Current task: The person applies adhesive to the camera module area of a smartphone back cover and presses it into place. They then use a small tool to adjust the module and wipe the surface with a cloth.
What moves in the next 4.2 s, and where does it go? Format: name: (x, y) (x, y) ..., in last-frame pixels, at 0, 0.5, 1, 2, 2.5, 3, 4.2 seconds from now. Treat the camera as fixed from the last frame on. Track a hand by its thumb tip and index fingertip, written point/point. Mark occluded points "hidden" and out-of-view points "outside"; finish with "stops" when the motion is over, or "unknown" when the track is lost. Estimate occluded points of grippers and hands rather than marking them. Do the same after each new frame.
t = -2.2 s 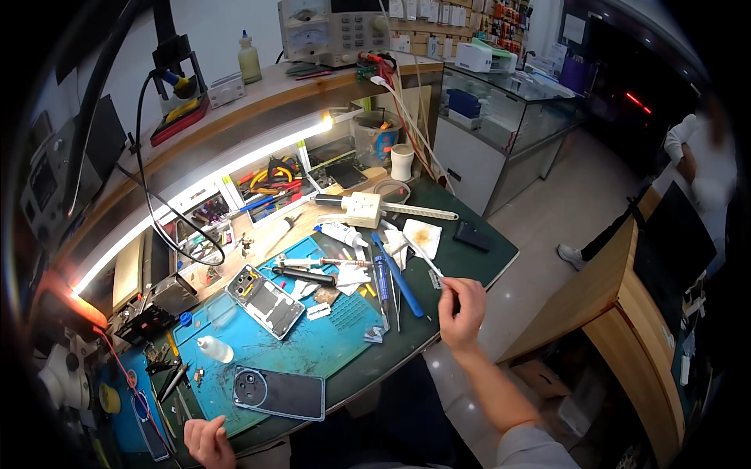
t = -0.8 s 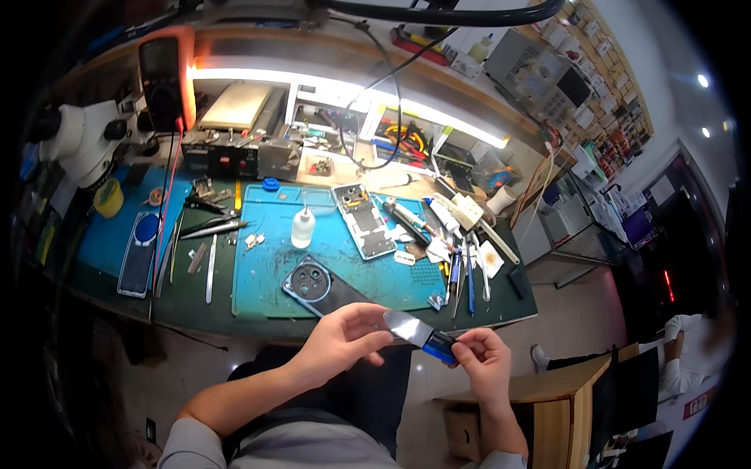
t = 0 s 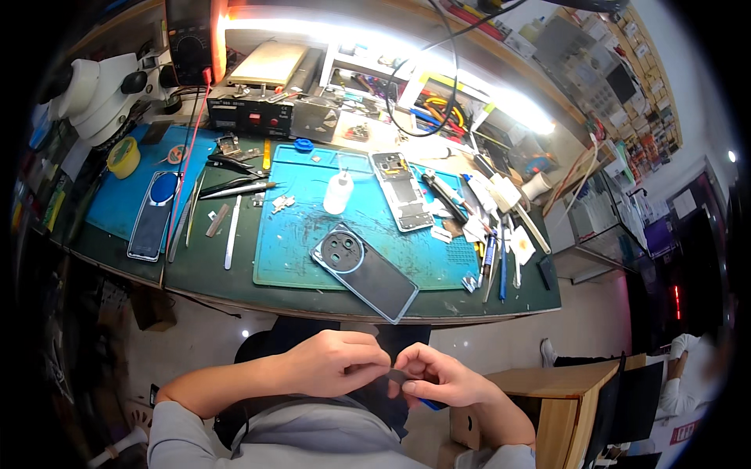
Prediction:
flat metal pry blade with blue-black grip: (414, 387) (400, 270) (399, 257) (378, 259) (375, 262) (372, 262) (366, 275)
left hand: (378, 371)/(384, 368) (310, 267)/(307, 253) (314, 279)/(319, 249) (314, 286)/(323, 250) (317, 287)/(317, 240) stops
right hand: (406, 385)/(393, 371) (397, 284)/(403, 257) (401, 269)/(395, 251) (375, 257)/(384, 249) (369, 259)/(387, 256) (367, 251)/(384, 262) (363, 262)/(376, 273)

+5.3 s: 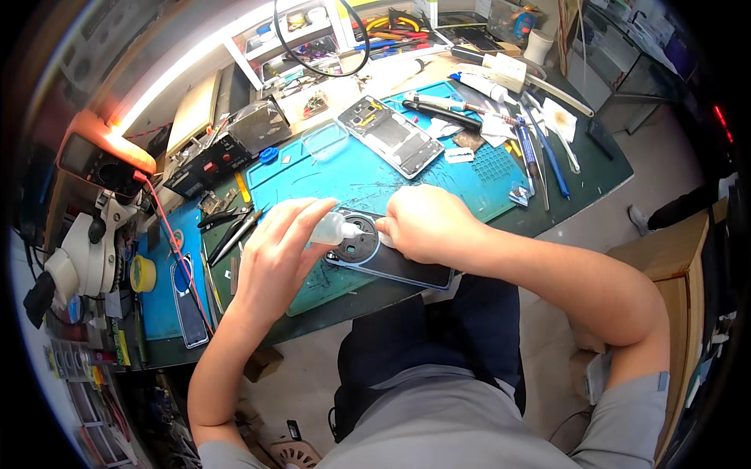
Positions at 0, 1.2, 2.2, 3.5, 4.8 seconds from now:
phone back cover with round camera module: (387, 252) (387, 252) (388, 252) (407, 233) (377, 252)
small translucent squeeze bottle with needle tip: (332, 229) (305, 193) stops
flat metal pry blade with blue-black grip: (387, 239) hidden (392, 232) (423, 234) (392, 232)
left hand: (328, 245)/(333, 206) (308, 203)/(296, 176) (354, 276)/(321, 216) (400, 259)/(364, 183) (349, 278)/(308, 215)
right hand: (378, 226)/(404, 236) (382, 228)/(406, 238) (386, 222)/(404, 228) (418, 213)/(416, 234) (383, 233)/(392, 231)

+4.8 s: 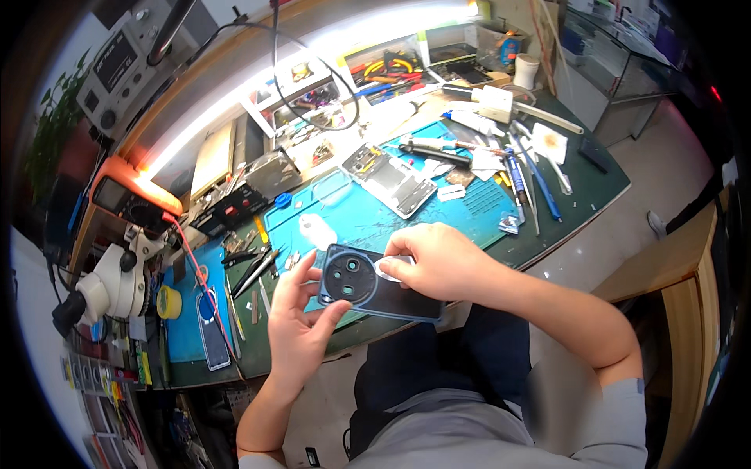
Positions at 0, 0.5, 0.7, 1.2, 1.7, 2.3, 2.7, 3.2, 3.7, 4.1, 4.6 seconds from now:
phone back cover with round camera module: (379, 285) (394, 297) (393, 299) (388, 297) (392, 297) (399, 277) stops
small translucent squeeze bottle with needle tip: (317, 232) (317, 232) (317, 232) (317, 232) (317, 232) (317, 232) (317, 232) (317, 232) (352, 277) (356, 275) (313, 250)
flat metal pry blade with blue-black grip: (392, 267) (392, 281) (394, 284) (397, 293) (399, 291) (404, 273) (402, 276) (400, 275) (395, 277) stops
left hand: (354, 309)/(317, 255) (364, 327)/(331, 265) (367, 328)/(330, 264) (367, 328)/(331, 265) (372, 329)/(341, 259) (394, 312)/(341, 251) (395, 313)/(337, 251) (327, 254)/(297, 221) (346, 288)/(352, 260) (348, 288)/(357, 261) (328, 262)/(313, 225)
right hand: (383, 268)/(393, 266) (388, 276)/(404, 275) (388, 277)/(406, 280) (393, 284)/(408, 287) (392, 284)/(410, 285) (401, 268)/(416, 263) (391, 267)/(408, 266) stops

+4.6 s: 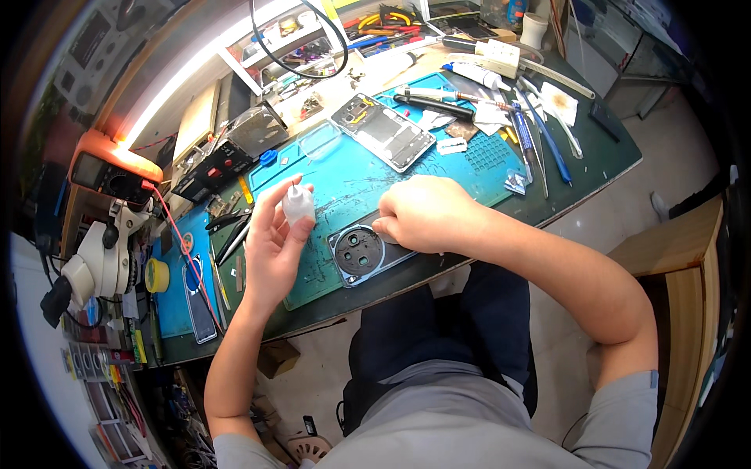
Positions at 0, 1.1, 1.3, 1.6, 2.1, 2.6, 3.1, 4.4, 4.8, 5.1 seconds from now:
phone back cover with round camera module: (387, 239) (389, 238) (388, 238) (388, 239) (388, 241) (388, 240) (358, 243) (361, 229) stops
flat metal pry blade with blue-black grip: (388, 238) (400, 237) (401, 240) (400, 242) (402, 248) (403, 249) (376, 249) (378, 237) stops
left hand: (316, 220)/(300, 180) (370, 286)/(332, 226) (368, 287)/(331, 225) unknown
right hand: (380, 226)/(399, 227) (388, 228)/(400, 226) (388, 230)/(402, 230) (389, 231)/(403, 231) (392, 239)/(408, 238) (392, 241)/(413, 239) (370, 241)/(388, 233) (364, 230)/(380, 224) (368, 235)/(381, 229) (369, 233)/(387, 224)

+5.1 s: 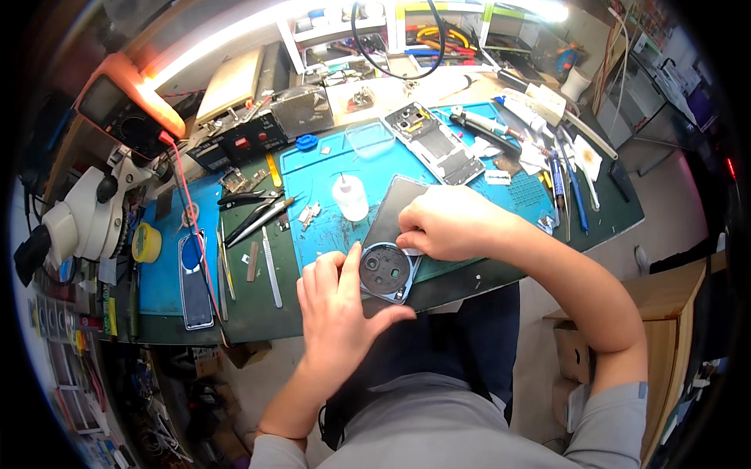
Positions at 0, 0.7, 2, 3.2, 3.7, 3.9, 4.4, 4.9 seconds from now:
small translucent squeeze bottle with needle tip: (350, 197) (349, 237) (346, 188) stops
flat metal pry blade with blue-black grip: (413, 251) (405, 245) (406, 247) (415, 255) (419, 257) (421, 258) (419, 258) (424, 269)
left hand: (405, 310)/(357, 245) (343, 256)/(356, 215) (349, 204)/(338, 163) (409, 311)/(354, 248) stops
right hand: (404, 244)/(419, 238) (419, 235)/(418, 237) (409, 239)/(412, 236) (406, 246)/(420, 246) (410, 249)/(423, 248) (412, 253)/(423, 249) (411, 250)/(430, 249) (417, 258)/(440, 258)

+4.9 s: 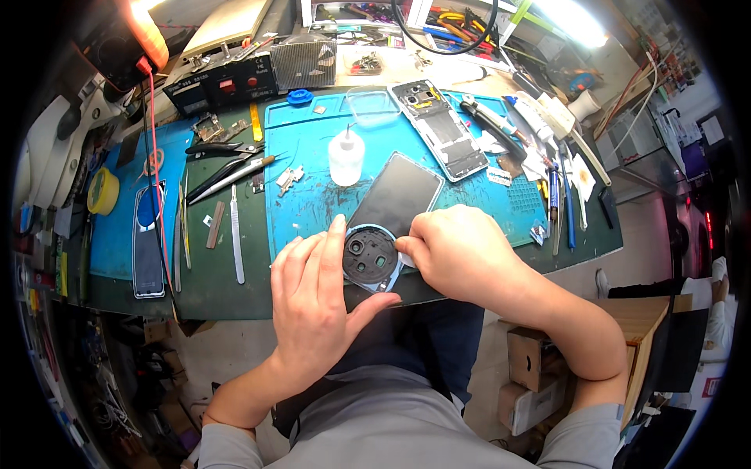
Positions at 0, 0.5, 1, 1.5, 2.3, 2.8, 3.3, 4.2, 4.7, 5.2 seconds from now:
small translucent squeeze bottle with needle tip: (346, 158) (346, 158) (346, 158) (342, 158) (371, 223) (342, 165) stops
flat metal pry blade with blue-black grip: (407, 259) (413, 254) (413, 254) (408, 243) (407, 243) (408, 244) (406, 245) (413, 244) (416, 250) (417, 258)
left hand: (390, 298)/(342, 221) (406, 291)/(343, 220) (403, 291)/(344, 214) (345, 185)/(336, 133) (342, 233)/(388, 207) (344, 186)/(350, 130) (355, 282)/(354, 207) (371, 286)/(357, 212) (373, 288)/(358, 212) unknown
right hand: (402, 246)/(426, 249) (404, 237)/(425, 247) (402, 240)/(432, 251) (410, 245)/(423, 235) (407, 244)/(416, 236) (409, 244)/(418, 235) (405, 238)/(425, 248) (411, 232)/(424, 240) (411, 240)/(422, 242) (412, 249)/(422, 249)

